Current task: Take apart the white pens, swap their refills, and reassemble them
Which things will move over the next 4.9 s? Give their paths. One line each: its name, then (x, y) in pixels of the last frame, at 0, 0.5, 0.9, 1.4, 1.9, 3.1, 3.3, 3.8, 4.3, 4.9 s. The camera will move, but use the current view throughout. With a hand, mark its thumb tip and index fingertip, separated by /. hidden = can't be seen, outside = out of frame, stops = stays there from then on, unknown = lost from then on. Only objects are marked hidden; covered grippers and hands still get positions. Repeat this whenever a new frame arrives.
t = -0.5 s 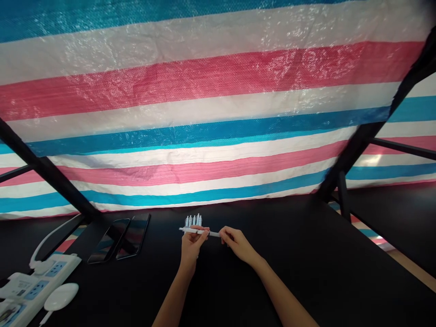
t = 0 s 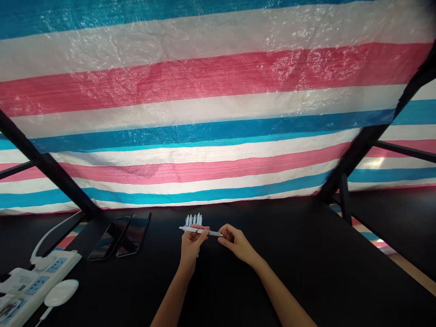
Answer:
white pen: (202, 232) (202, 232) (203, 233) (206, 234) (196, 244) (195, 254) stops
left hand: (209, 229)/(205, 229) (209, 230)/(205, 229) (209, 231)/(206, 226) (208, 230)/(186, 212) (197, 227)/(199, 220) (191, 223)/(188, 242) (192, 224)/(187, 243) (186, 222)/(186, 241) stops
right hand: (217, 237)/(218, 236) (218, 236)/(221, 242) (218, 234)/(224, 248) (217, 236)/(218, 251) (231, 218)/(226, 231) (233, 217)/(228, 227) stops

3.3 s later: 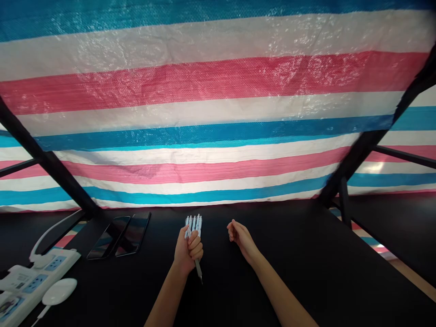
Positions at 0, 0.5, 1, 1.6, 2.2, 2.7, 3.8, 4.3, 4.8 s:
white pen: (195, 255) (193, 252) (193, 253) (193, 253) (193, 253) (194, 248) hidden (202, 244) (202, 244)
left hand: (192, 224)/(187, 243) (187, 222)/(186, 242) (188, 225)/(185, 243) (188, 224)/(185, 242) (187, 224)/(184, 242) (187, 222)/(191, 232) (203, 240)/(207, 224) (201, 235)/(198, 222) (194, 234)/(192, 231)
right hand: (232, 218)/(227, 229) (232, 219)/(228, 229) (232, 219)/(228, 229) (231, 220)/(228, 229) (231, 219)/(228, 229) (231, 220)/(228, 230) (215, 241)/(219, 250) (216, 240)/(219, 250) (215, 242)/(216, 249)

